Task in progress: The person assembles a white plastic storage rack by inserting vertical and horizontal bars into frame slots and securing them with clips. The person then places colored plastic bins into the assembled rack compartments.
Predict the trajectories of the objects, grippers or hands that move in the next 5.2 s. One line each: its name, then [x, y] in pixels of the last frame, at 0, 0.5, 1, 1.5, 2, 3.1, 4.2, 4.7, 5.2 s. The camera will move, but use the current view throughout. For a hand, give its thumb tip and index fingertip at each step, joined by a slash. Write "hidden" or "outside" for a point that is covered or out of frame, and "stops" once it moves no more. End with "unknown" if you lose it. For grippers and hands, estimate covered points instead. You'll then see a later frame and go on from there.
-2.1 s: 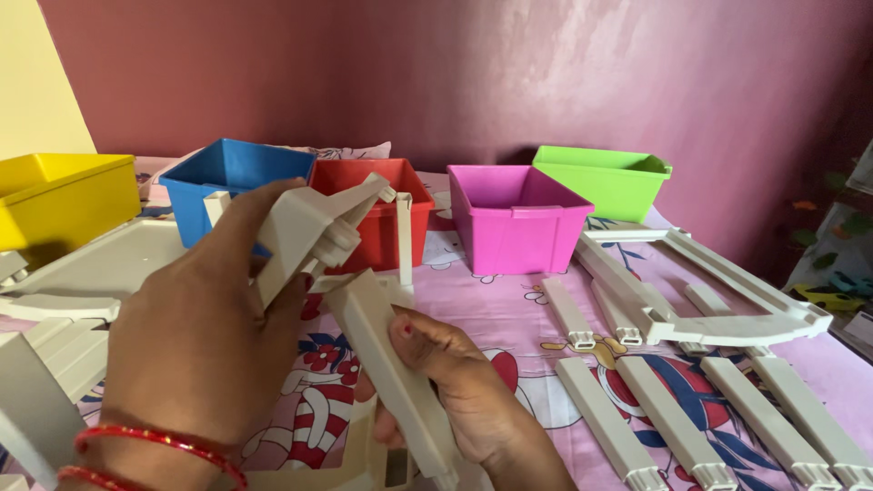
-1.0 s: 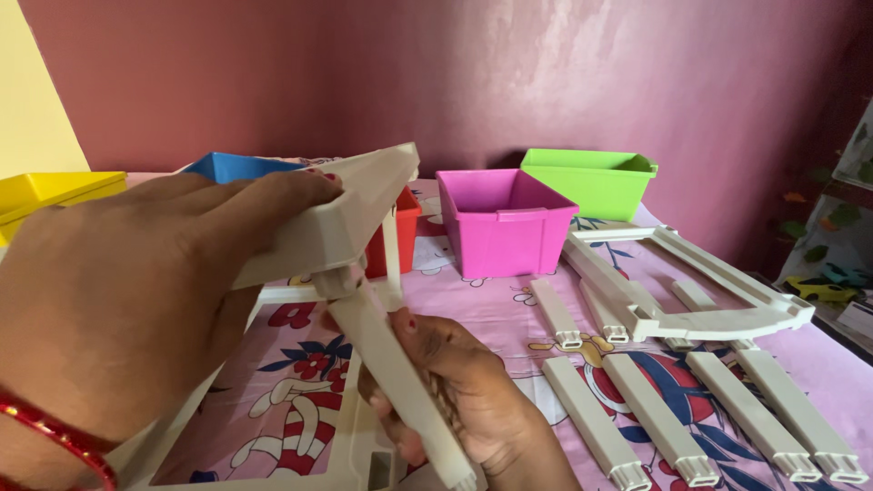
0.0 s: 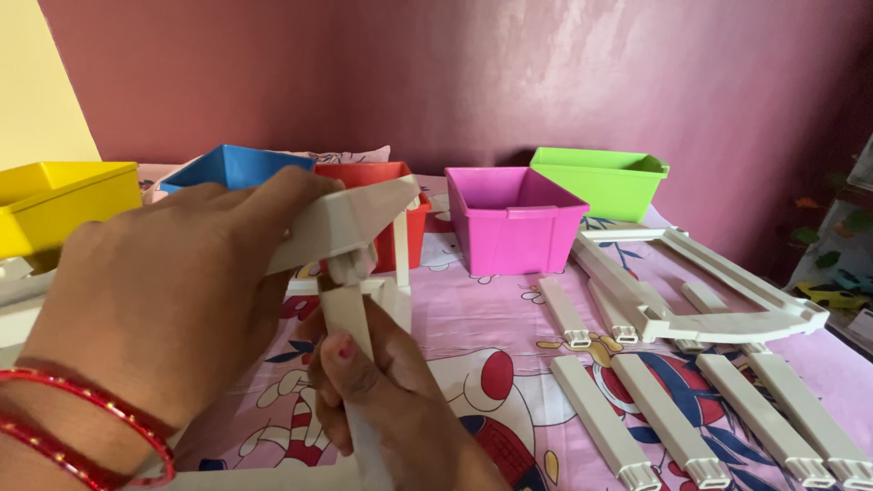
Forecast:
white plastic bar: [362, 382] [388, 391] [387, 393] [374, 390] [379, 380] [381, 381] [362, 367] [375, 364] [378, 363]
left hand: [271, 283]/[303, 187] [260, 285]/[299, 185] [280, 282]/[314, 203] [290, 278]/[309, 206] [276, 266]/[306, 192] [267, 268]/[300, 194] [304, 286]/[309, 215] [294, 287]/[314, 216] [279, 301]/[322, 211]
right hand: [343, 333]/[308, 328] [369, 324]/[325, 328] [383, 302]/[337, 313] [367, 320]/[335, 286] [358, 365]/[336, 325] [359, 312]/[344, 258] [343, 325]/[354, 258] [355, 319]/[346, 271] [362, 334]/[335, 294]

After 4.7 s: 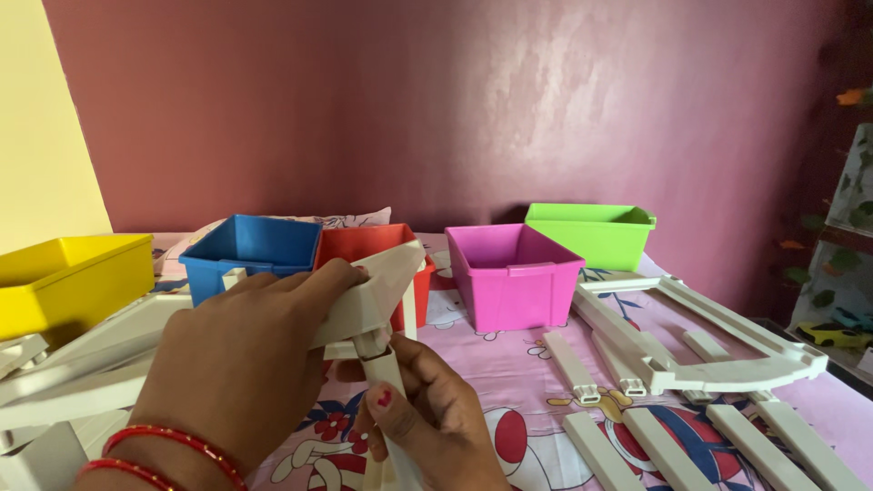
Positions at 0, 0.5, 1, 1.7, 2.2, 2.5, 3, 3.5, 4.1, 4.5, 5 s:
white plastic rack frame: [368, 300] [365, 310] [364, 306] [356, 309] [346, 312] [357, 314] [374, 309] [387, 291] [387, 295] stops
white plastic bar: [398, 430] [401, 428] [391, 424] [366, 424] [368, 434] [371, 435] [387, 436] [362, 440] [380, 457] [397, 460] [399, 466]
left hand: [321, 359]/[337, 293] [307, 374]/[343, 287] [296, 375]/[337, 287] [287, 378]/[327, 287] [284, 379]/[325, 288] [287, 384]/[329, 294] [303, 376]/[345, 300] [317, 366]/[356, 306] [333, 379]/[368, 329] [353, 382]/[384, 324] [353, 390]/[382, 330]
right hand: [379, 387]/[366, 340] [387, 402]/[357, 363] [374, 409]/[353, 352] [336, 450]/[340, 382] [389, 374]/[353, 370] [393, 370]/[367, 361] [396, 367]/[391, 365] [372, 385]/[361, 346] [363, 456]/[368, 399] [378, 463]/[379, 404] [379, 474]/[375, 407]

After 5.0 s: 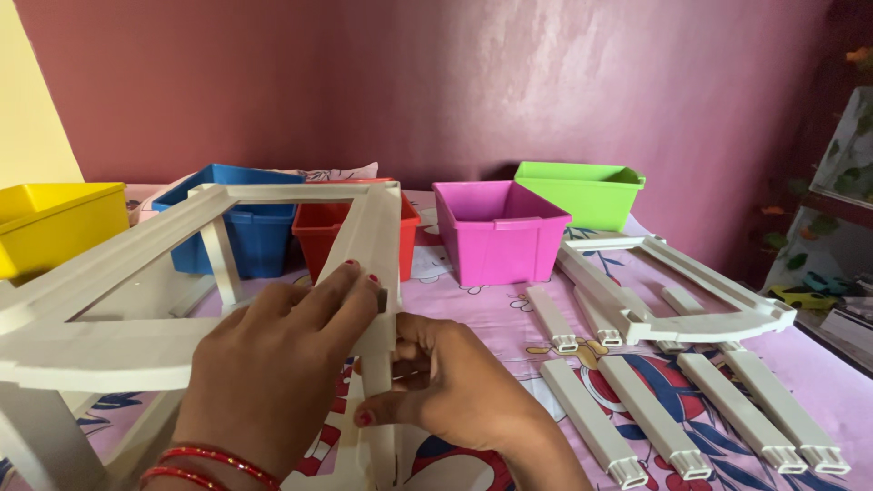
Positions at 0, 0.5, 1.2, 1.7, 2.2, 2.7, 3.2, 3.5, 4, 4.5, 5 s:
white plastic rack frame: [366, 248] [366, 256] [362, 258] [349, 251] [288, 263] [51, 254] [18, 255] [7, 271] [16, 304] [61, 310] [93, 361]
white plastic bar: [379, 416] [385, 418] [392, 417] [381, 440] [363, 401] [363, 401] [363, 401] hidden hidden hidden hidden
white plastic bar: [44, 441] [44, 441] [44, 441] [44, 441] [27, 411] [13, 385] [0, 363] [48, 425] outside outside hidden
left hand: [332, 340]/[364, 279] [342, 359]/[379, 279] [352, 362]/[378, 292] [339, 362]/[370, 280] [121, 329]/[103, 244] [41, 355]/outside [51, 361]/outside [39, 436]/[53, 384] outside/[117, 404] outside/[145, 449] [127, 305]/[115, 229]
right hand: [358, 423]/[356, 358] [380, 424]/[373, 368] [378, 424]/[371, 371] [371, 419]/[408, 329] [183, 422]/[144, 283] [81, 393]/outside outside outside outside outside [56, 315]/[80, 238]

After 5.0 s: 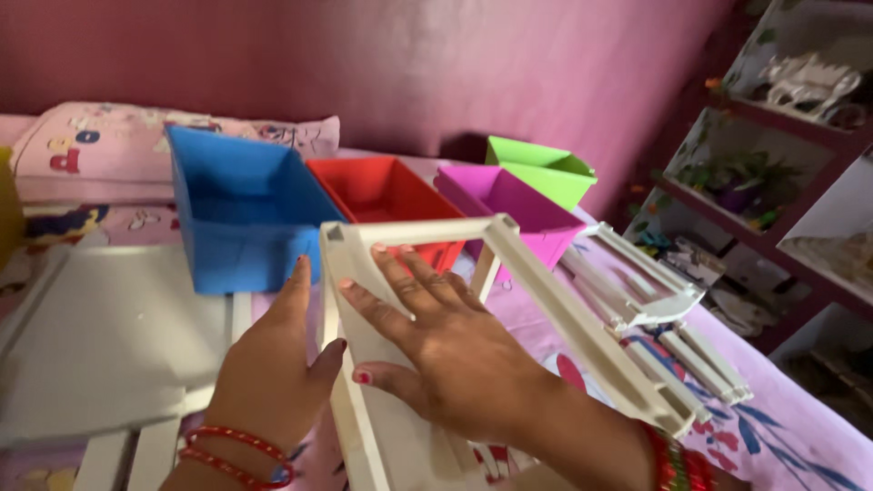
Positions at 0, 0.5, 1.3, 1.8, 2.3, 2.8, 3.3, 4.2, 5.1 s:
white plastic rack frame: [402, 423] [383, 354] [377, 328] [378, 330] [379, 329] [372, 331] [375, 340] [447, 349] [416, 325]
white plastic bar: [329, 314] [329, 315] [332, 317] [332, 323] [334, 323] hidden hidden [343, 337] [325, 317]
left hand: [343, 346]/[297, 251] [329, 303]/[324, 239] [333, 284]/[327, 252] [336, 293]/[331, 269] [339, 295]/[334, 275] [359, 314]/[361, 297] [346, 325]/[332, 323] [353, 343]/[334, 331] [354, 308]/[350, 274]
right hand: [360, 380]/[348, 283] [338, 305]/[347, 231] [329, 267]/[348, 254] [326, 274]/[347, 246] [323, 276]/[344, 262] [310, 269]/[328, 261] [311, 252]/[315, 235] [341, 311]/[345, 305] [343, 271]/[328, 261]

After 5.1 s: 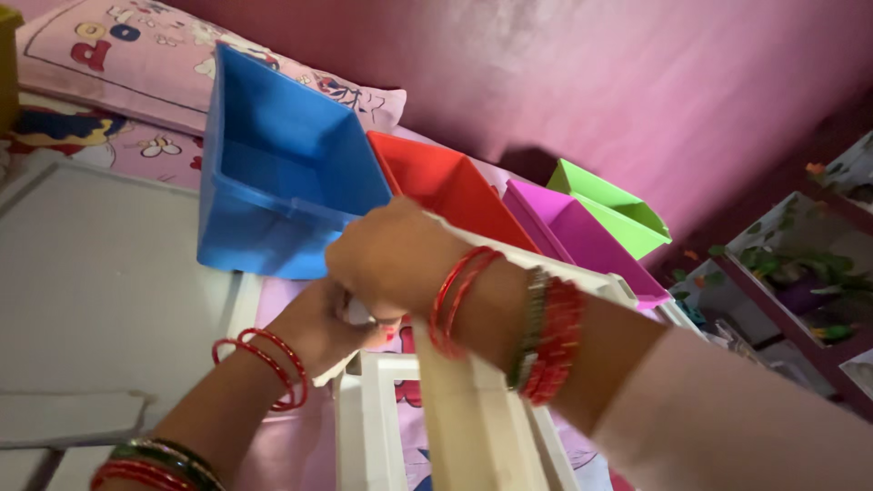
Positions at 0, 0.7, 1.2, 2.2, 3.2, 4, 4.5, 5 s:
white plastic rack frame: [471, 416] [452, 382] [452, 380] [438, 380] [432, 378] [423, 371] [411, 376] [425, 363]
white plastic bar: [348, 341] [346, 339] [331, 307] [371, 314] hidden hidden hidden [359, 325]
left hand: [386, 344]/[390, 294] [381, 272]/[360, 237] [362, 279]/[332, 241] [407, 321]/[395, 273] [421, 315]/[397, 282] [399, 300]/[377, 281] [380, 291]/[354, 282] [376, 357]/[362, 318]
right hand: [392, 305]/[376, 285] [381, 291]/[403, 245] [384, 280]/[402, 242] [359, 278]/[379, 236] [365, 282]/[384, 260] [353, 261]/[376, 255] [353, 237]/[374, 255] [370, 232]/[403, 255]

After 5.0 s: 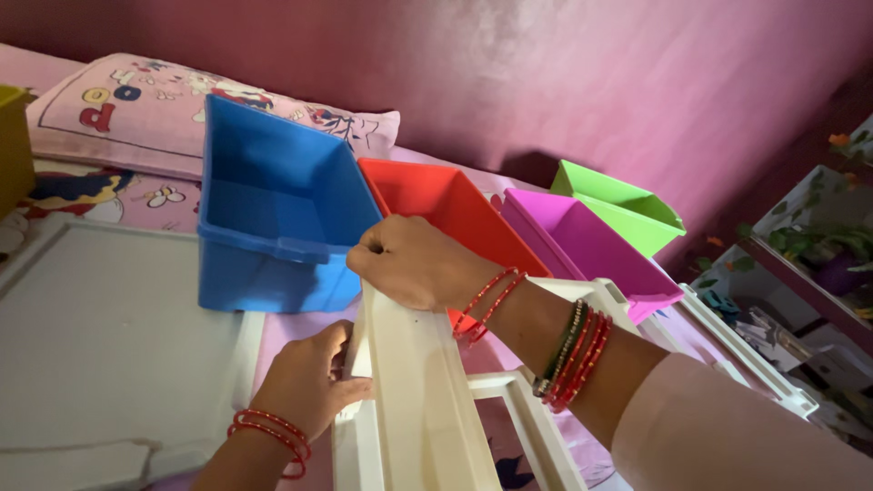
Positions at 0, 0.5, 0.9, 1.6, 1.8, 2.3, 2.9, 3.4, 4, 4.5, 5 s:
white plastic rack frame: [423, 389] [421, 393] [420, 397] [418, 411] [417, 409] [428, 413] outside [636, 399] [606, 374] [594, 375] [618, 404]
white plastic bar: [359, 352] [357, 353] [356, 353] [355, 362] [354, 365] [354, 380] hidden hidden hidden hidden hidden
left hand: [379, 383]/[365, 344] [372, 379]/[360, 342] [370, 383]/[354, 350] [367, 392]/[358, 355] [366, 391]/[357, 357] [349, 369]/[356, 281] [535, 316]/[536, 235] [601, 319]/[568, 286] [593, 321]/[554, 317] [567, 326]/[531, 320] [583, 327]/[556, 281]
right hand: [355, 259]/[392, 279] [352, 259]/[391, 276] [356, 263]/[391, 282] [347, 277]/[362, 289] [352, 277]/[371, 297] [352, 262]/[379, 248] [591, 312]/[606, 262] [612, 356]/[604, 314] [575, 349]/[566, 321] [564, 352]/[558, 329] [602, 347]/[596, 303]

